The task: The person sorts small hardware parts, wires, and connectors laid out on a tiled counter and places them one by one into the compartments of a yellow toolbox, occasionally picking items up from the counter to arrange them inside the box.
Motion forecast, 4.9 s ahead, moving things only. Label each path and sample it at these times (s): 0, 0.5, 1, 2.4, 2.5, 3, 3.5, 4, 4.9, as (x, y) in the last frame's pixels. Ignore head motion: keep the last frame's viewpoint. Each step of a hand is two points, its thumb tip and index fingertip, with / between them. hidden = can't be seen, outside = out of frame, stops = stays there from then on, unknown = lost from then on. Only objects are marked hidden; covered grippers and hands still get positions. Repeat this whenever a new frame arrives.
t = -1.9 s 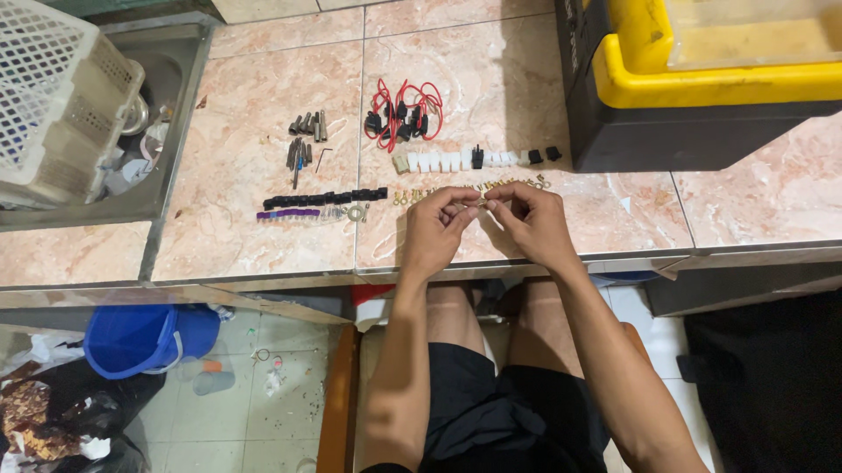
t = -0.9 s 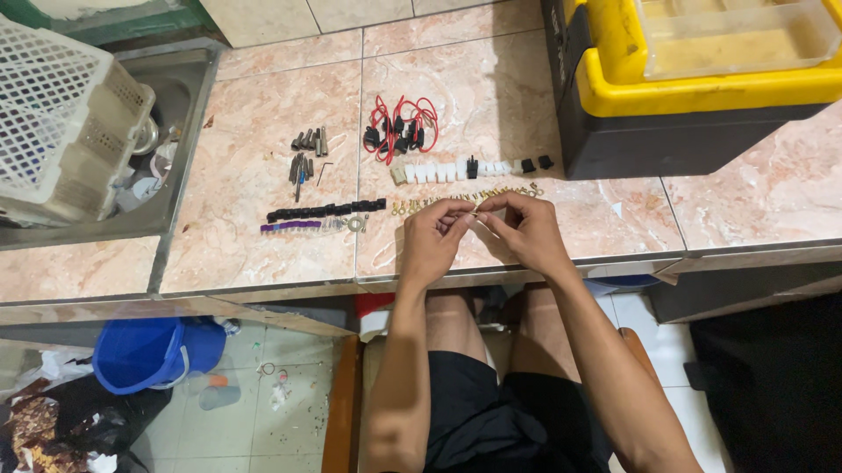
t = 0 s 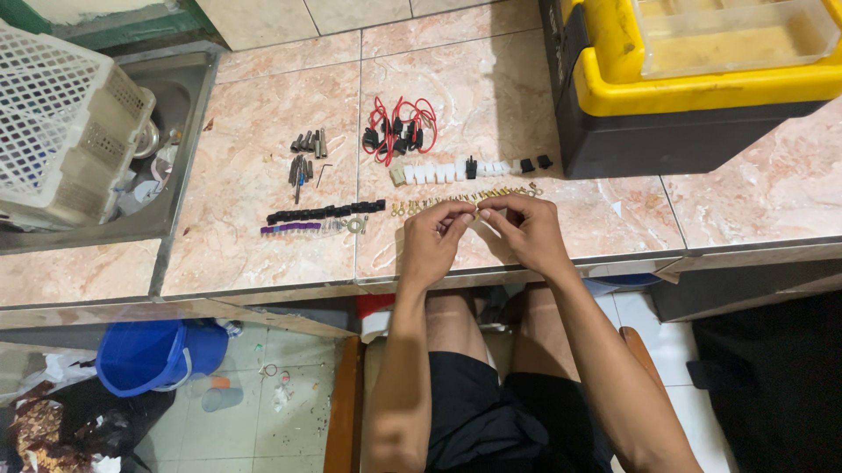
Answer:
small brass ring terminal: (476, 212) (479, 215) (476, 213) (548, 196) (550, 192) (537, 184) (534, 188) (534, 190) hidden
right hand: (484, 214)/(482, 204) (486, 214)/(486, 211) (482, 219)/(485, 205) (553, 207)/(553, 192) (558, 202)/(558, 183) (539, 187)/(539, 178) (538, 196)/(541, 185) (537, 196)/(542, 192) (562, 200)/(565, 194)

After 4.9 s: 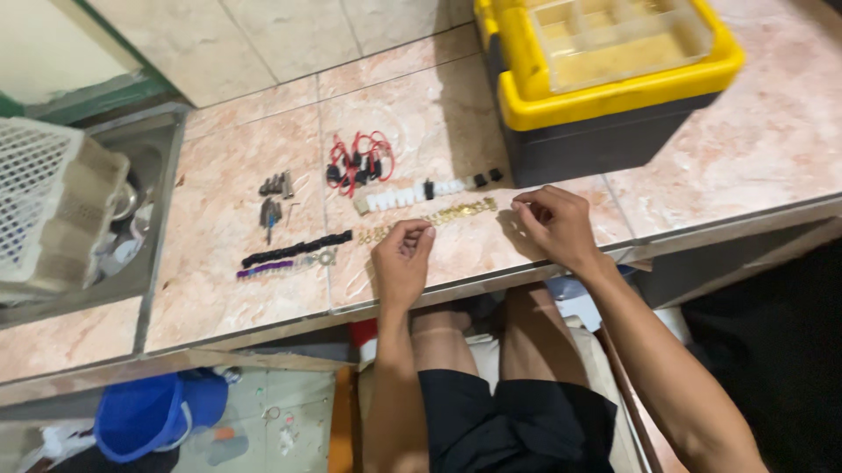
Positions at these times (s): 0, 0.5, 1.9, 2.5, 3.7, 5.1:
small brass terminal: hidden hidden hidden outside (453, 211) (430, 230)
left hand: (433, 231)/(431, 227) (532, 93)/(526, 86) outside outside (450, 209)/(451, 203) (424, 237)/(426, 230)
right hand: (517, 208)/(519, 202) (669, 73)/(674, 69) (644, 7)/outside outside (458, 218)/(459, 208) (439, 235)/(437, 227)

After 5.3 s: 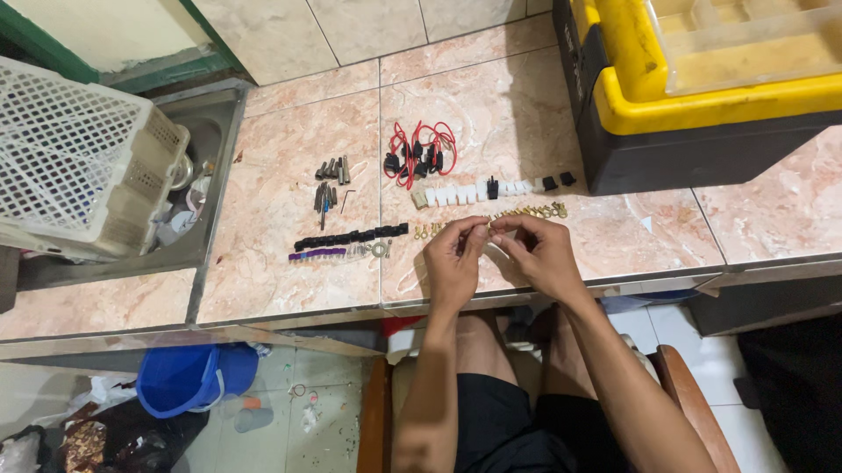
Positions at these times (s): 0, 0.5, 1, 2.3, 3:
small brass terminal: (489, 229) (487, 230) (489, 230) (483, 226) (577, 202)
right hand: (497, 239)/(496, 226) (494, 242)/(493, 233) (496, 238)/(493, 231) (490, 246)/(486, 219) (580, 214)/(578, 188)

